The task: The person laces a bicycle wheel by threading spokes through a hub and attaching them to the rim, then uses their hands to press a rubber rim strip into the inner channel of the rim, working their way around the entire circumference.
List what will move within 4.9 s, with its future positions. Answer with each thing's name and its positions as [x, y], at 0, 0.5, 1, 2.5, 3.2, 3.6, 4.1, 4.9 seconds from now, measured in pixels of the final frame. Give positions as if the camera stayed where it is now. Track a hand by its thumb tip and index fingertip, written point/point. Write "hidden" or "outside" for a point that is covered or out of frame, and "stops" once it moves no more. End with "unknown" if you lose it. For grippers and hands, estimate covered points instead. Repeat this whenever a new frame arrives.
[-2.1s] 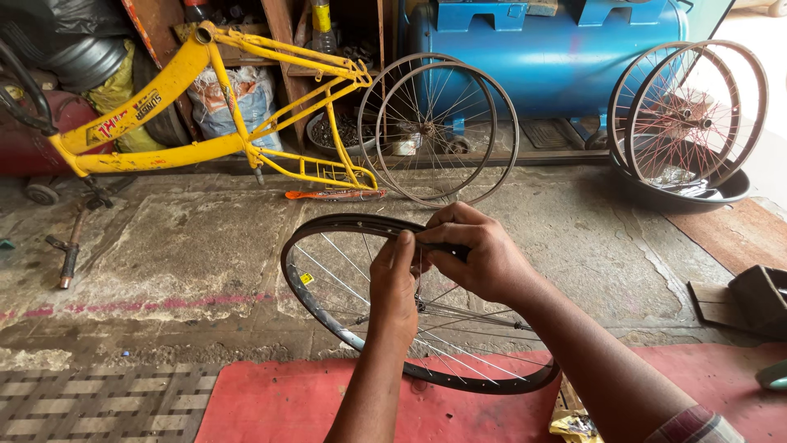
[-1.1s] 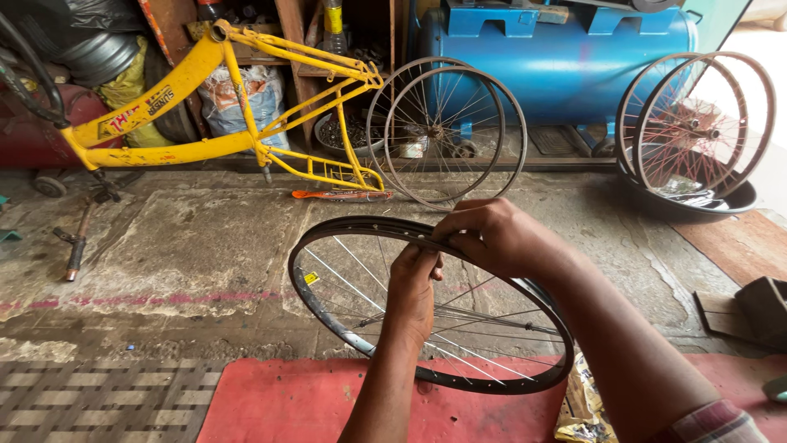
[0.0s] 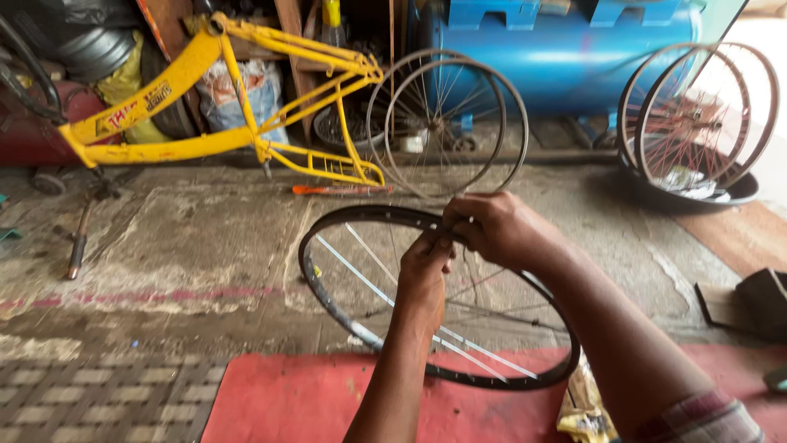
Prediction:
left hand: [447, 238]/[454, 238] [451, 244]/[453, 244] [443, 241]/[446, 235] [425, 241]/[438, 234] [428, 238]/[442, 235] [430, 237]/[441, 241] [429, 237]/[440, 228] [429, 237]/[445, 231]
right hand: [453, 228]/[451, 223] [459, 232]/[457, 228] [453, 245]/[443, 232] [465, 230]/[449, 217] [465, 237]/[446, 230] stops

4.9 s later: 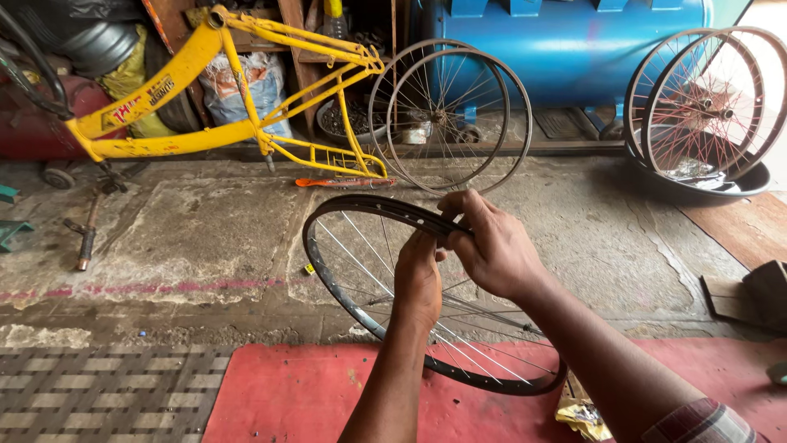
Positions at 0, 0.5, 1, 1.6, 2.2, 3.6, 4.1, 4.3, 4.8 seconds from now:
black bicycle wheel with silver spokes: [435, 295] [437, 301] [394, 308] [364, 291] [363, 280] [383, 203] [505, 317] [589, 276] [536, 333]
left hand: [428, 231]/[444, 225] [411, 226]/[428, 230] [355, 215]/[351, 224] [299, 227]/[299, 220] [301, 220]/[303, 201] unknown
right hand: [461, 234]/[448, 204] [457, 234]/[451, 207] [381, 242]/[369, 235] [311, 238]/[305, 242] [312, 216]/[306, 218] [482, 173]/[479, 171] [668, 157]/[660, 130] [733, 52]/[729, 3] outside

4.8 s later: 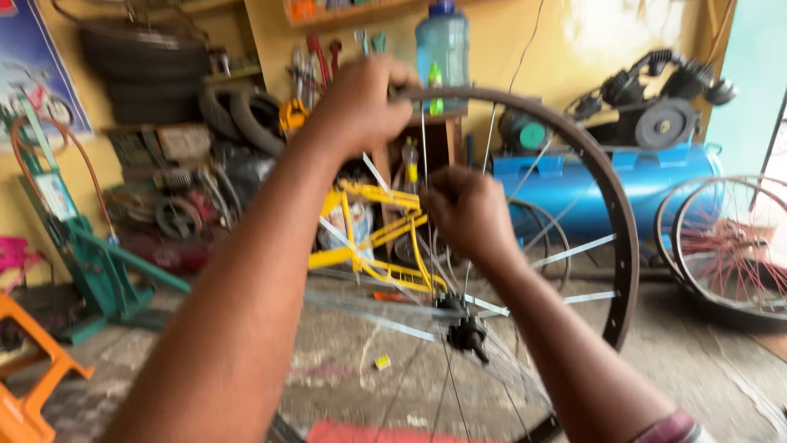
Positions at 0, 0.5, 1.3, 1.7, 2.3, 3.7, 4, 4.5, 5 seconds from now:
black bicycle wheel with silver spokes: [449, 302] [460, 308] [464, 317] [466, 318] [465, 318] [458, 320] [456, 317] [445, 302] [421, 290]
left hand: [407, 103]/[415, 86] [402, 110]/[417, 94] [397, 114]/[415, 88] [395, 118]/[413, 90] [392, 123]/[413, 97] [384, 132]/[399, 112] [381, 132]/[398, 111] [386, 154]/[380, 97] [474, 376]/[470, 295]
right hand: [425, 191]/[432, 187] [422, 131]/[420, 138] [434, 115]/[425, 119] [424, 119]/[418, 124] [425, 120]/[416, 125] [485, 120]/[473, 122] [483, 120]/[476, 122] [485, 271]/[486, 246] [539, 386]/[545, 397]

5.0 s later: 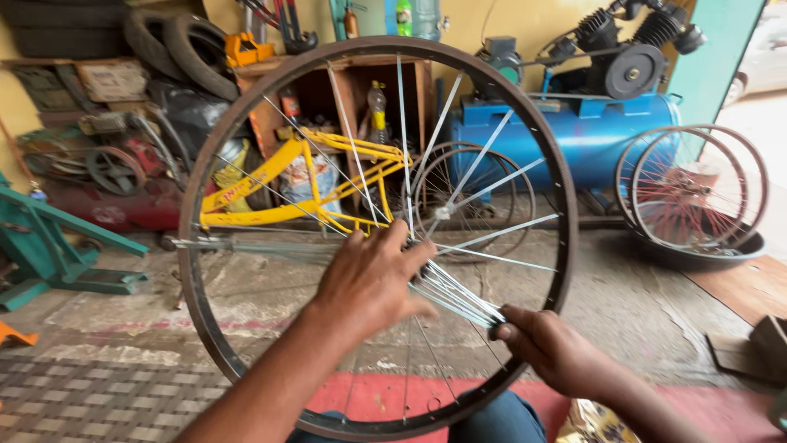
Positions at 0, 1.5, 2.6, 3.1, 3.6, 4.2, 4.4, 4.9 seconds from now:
black bicycle wheel with silver spokes: [381, 244] [366, 269] [385, 312] [391, 326] [390, 338] [390, 334] stops
left hand: [438, 327]/[433, 246] [387, 239]/[400, 229] [358, 300]/[365, 293] [360, 318]/[365, 307] [406, 331]/[407, 338] [399, 335]/[398, 333] [399, 335]/[400, 329] [400, 330]/[401, 324]
right hand: [501, 332]/[506, 341] [392, 267]/[391, 257] [425, 298]/[429, 294] [449, 312]/[448, 311] [441, 328]/[446, 328] [412, 336]/[415, 344] [402, 333]/[407, 335] [398, 336]/[399, 336]

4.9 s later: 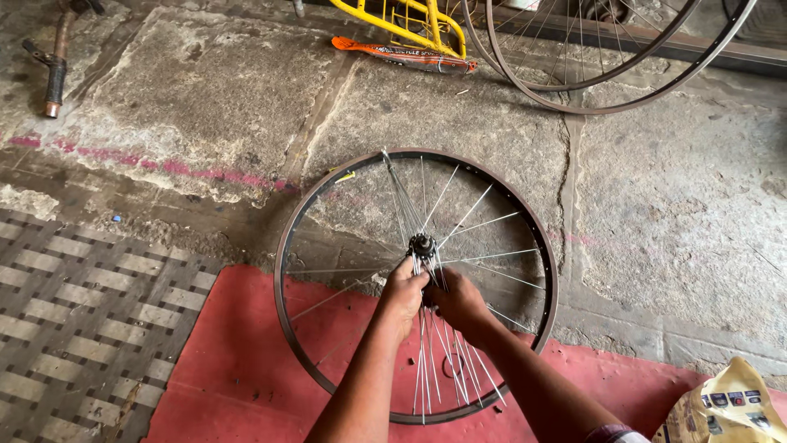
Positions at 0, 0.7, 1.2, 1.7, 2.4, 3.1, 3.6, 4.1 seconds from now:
black bicycle wheel with silver spokes: [417, 276] [422, 263] [433, 264] stops
left hand: [428, 274]/[432, 257] [417, 265]/[420, 251] [425, 271]/[418, 268] [418, 280]/[427, 272] [418, 278]/[424, 272] [427, 277]/[433, 277] stops
right hand: [426, 289]/[425, 285] [432, 269]/[434, 279] [474, 272]/[480, 249] [494, 254]/[488, 251] [437, 269]/[436, 266] [467, 238]/[463, 229] [469, 256]/[473, 258] [475, 248]/[477, 259]

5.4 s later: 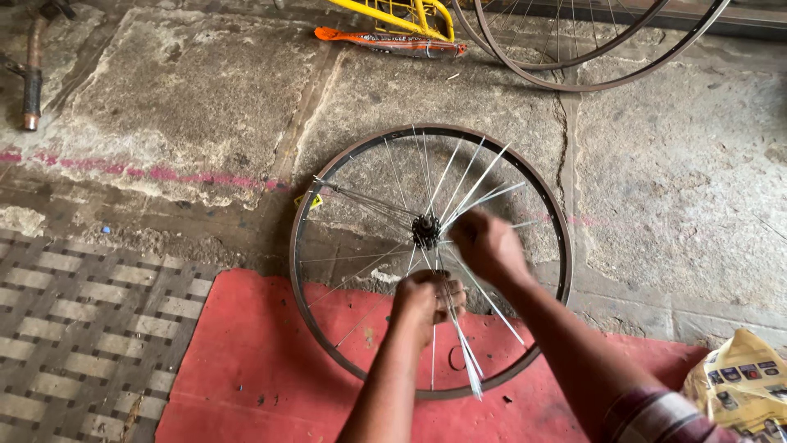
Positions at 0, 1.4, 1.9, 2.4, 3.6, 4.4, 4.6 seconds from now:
black bicycle wheel with silver spokes: [429, 252] [436, 248] [437, 235] [438, 229] [450, 238] [442, 231] [443, 234]
left hand: [441, 273]/[448, 276] [437, 272]/[439, 271] [434, 254]/[439, 267] [458, 274]/[453, 286] [486, 299]/[490, 272] [491, 285]/[487, 257] [488, 288]/[488, 261]
right hand: [454, 227]/[458, 224] [443, 251]/[438, 260] [513, 251]/[515, 245] [757, 372]/[753, 366] [613, 314]/[608, 304] [550, 330]/[545, 333] [555, 330]/[548, 332]

